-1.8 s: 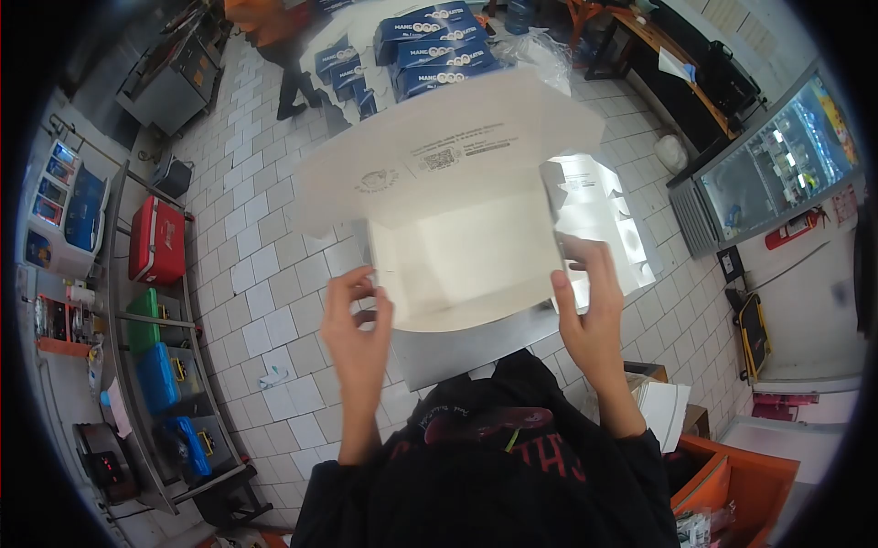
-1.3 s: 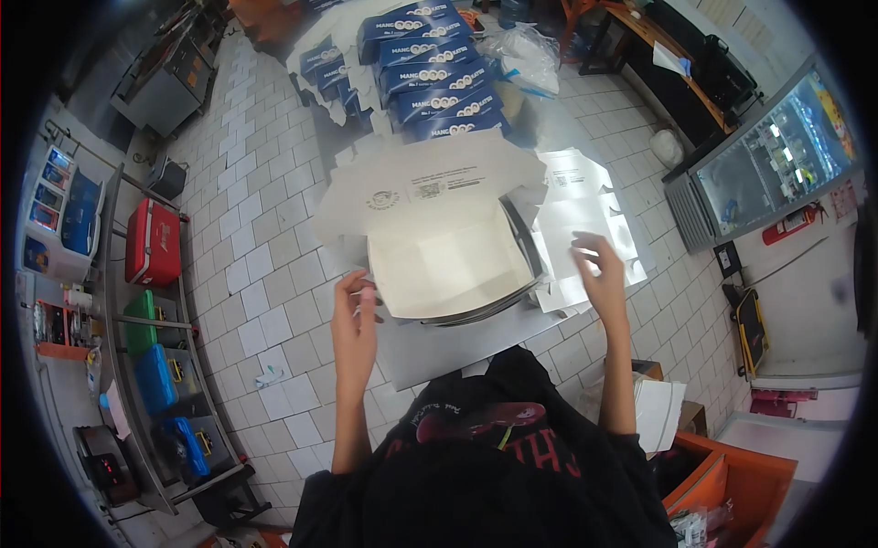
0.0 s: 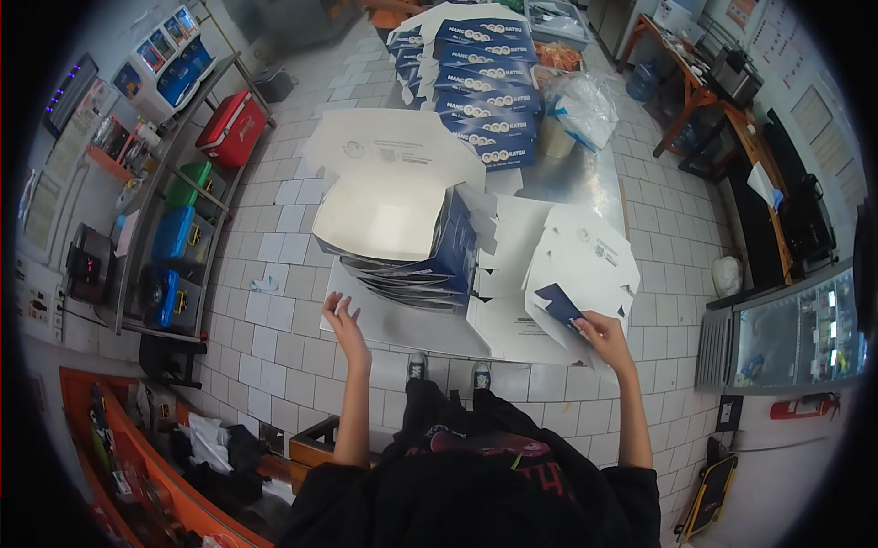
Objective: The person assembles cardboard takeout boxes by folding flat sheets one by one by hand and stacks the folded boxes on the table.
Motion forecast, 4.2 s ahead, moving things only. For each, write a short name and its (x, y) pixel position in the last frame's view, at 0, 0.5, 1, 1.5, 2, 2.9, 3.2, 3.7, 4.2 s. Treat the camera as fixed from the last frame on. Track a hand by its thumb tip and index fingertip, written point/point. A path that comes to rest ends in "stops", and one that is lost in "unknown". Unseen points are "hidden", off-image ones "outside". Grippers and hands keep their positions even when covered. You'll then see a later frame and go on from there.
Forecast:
blue and white cardboard takeout box: (390, 196) (384, 184) (400, 127) (428, 118) stops
stack of nested blue takeout boxes: (414, 278) (387, 262) (382, 210) (366, 199) stops
blue and white cardboard takeout box: (583, 274) (573, 286) (573, 286) (581, 277) (582, 258) (529, 296) (530, 298) (584, 311) (630, 299)
left hand: (337, 301)/(330, 291) (381, 282)/(360, 255) (380, 229)/(362, 193) (361, 254)/(342, 223) (402, 302)/(415, 296) (504, 320)/(505, 308) (509, 318)/(503, 308) (534, 386)/(553, 313) (526, 355)/(574, 326)
right hand: (577, 325)/(574, 320) (434, 288)/(465, 247) (431, 239)/(460, 208) (541, 348)/(548, 314) (588, 326)/(578, 305) (482, 392)/(481, 379) (524, 377)/(528, 381) (552, 352)/(552, 353) (659, 377)/(635, 360)

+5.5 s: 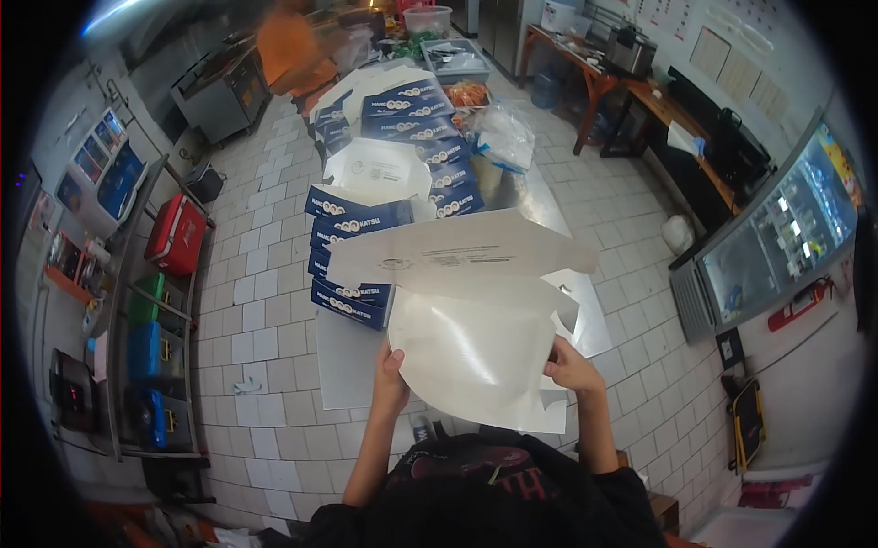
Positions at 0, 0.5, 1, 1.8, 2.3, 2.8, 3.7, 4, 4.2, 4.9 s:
blue and white cardboard takeout box: (473, 322) (415, 314) (470, 331) (466, 340) (476, 307) (453, 330) (375, 359) stops
blue and white cardboard takeout box: (583, 308) (583, 308) (583, 308) (583, 308) (583, 308) (583, 308) (502, 304) (534, 280) (505, 321) (521, 331)
left hand: (400, 349)/(410, 327) (485, 367)/(472, 337) (459, 319)/(472, 310) (447, 333)/(449, 319) (413, 319)/(426, 310) (454, 351)/(448, 340) (423, 360)/(413, 344) (439, 362)/(438, 350) (453, 324)/(482, 328) (510, 353)/(499, 340)
right hand: (531, 362)/(527, 321) (484, 369)/(498, 327) (487, 414)/(491, 382) (500, 386)/(505, 361) (526, 380)/(521, 375) (500, 380)/(502, 370) (503, 366)/(490, 350) (550, 336)/(542, 320) (530, 377)/(508, 358) (513, 425)/(511, 418)

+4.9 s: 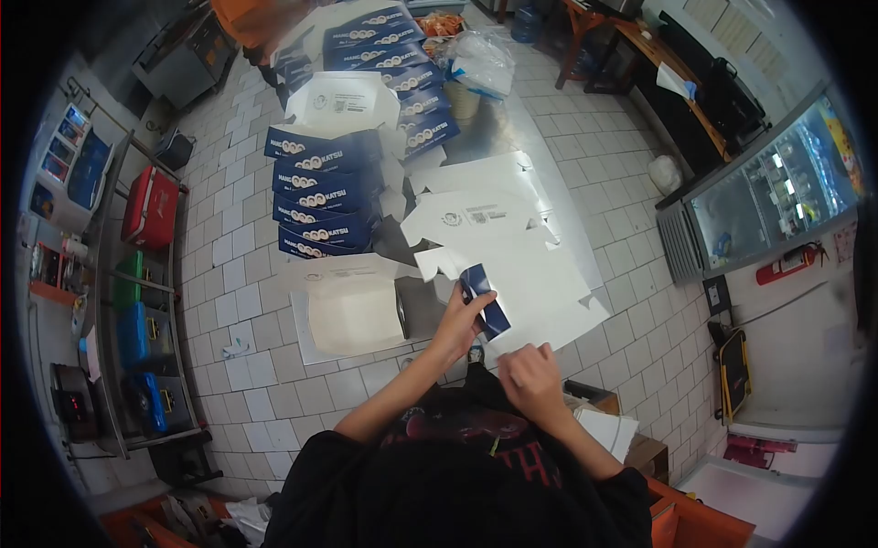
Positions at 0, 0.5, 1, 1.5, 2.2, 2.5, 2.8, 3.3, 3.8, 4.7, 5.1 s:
blue and white cardboard takeout box: (505, 267) (567, 263) (595, 285) (589, 295) (554, 283) (564, 291) (508, 288) (513, 300) (525, 309) (560, 299) (554, 311)
left hand: (493, 292)/(481, 277) (555, 346)/(534, 271) (546, 337)/(571, 275) (557, 349)/(573, 271) (472, 302)/(473, 248) (526, 326)/(529, 296) (571, 282)/(572, 266) (563, 281)/(560, 259) (555, 276)/(568, 268) (557, 284)/(542, 279) (574, 302)/(574, 274)
right hand: (500, 374)/(498, 366) (541, 331)/(553, 336) (607, 331)/(607, 326) (586, 315)/(593, 291) (585, 333)/(586, 315) (580, 317)/(591, 310) (573, 389)/(603, 323) (571, 343)/(581, 312) (574, 337)/(596, 316) (593, 345)/(625, 347) (584, 350)/(604, 350)

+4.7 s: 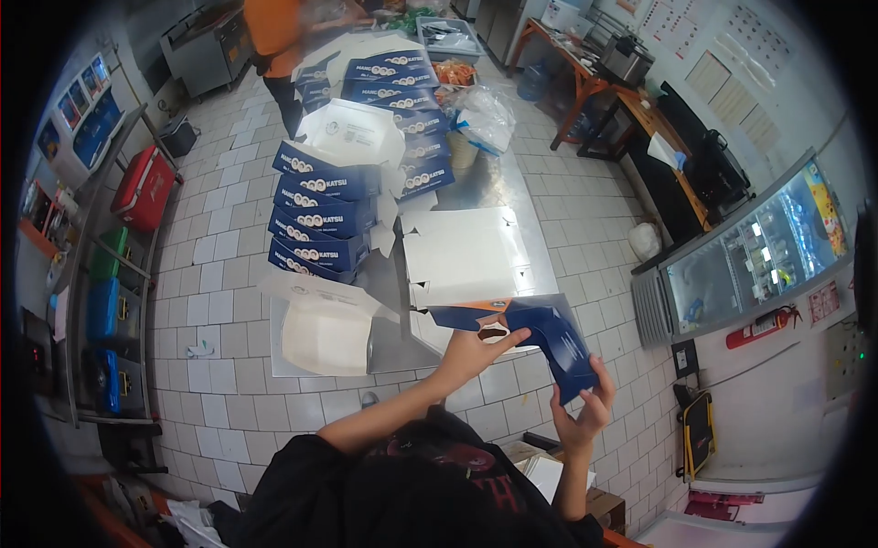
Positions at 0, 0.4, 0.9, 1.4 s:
blue and white cardboard takeout box: (528, 336) (527, 346) (470, 376) (308, 322)
left hand: (527, 328)/(513, 323) (540, 345)/(542, 321) (434, 464)/(459, 431) (259, 335)/(264, 335)
right hand: (554, 387)/(584, 389) (545, 391)/(564, 390) (512, 396)/(537, 375) (353, 341)/(367, 323)

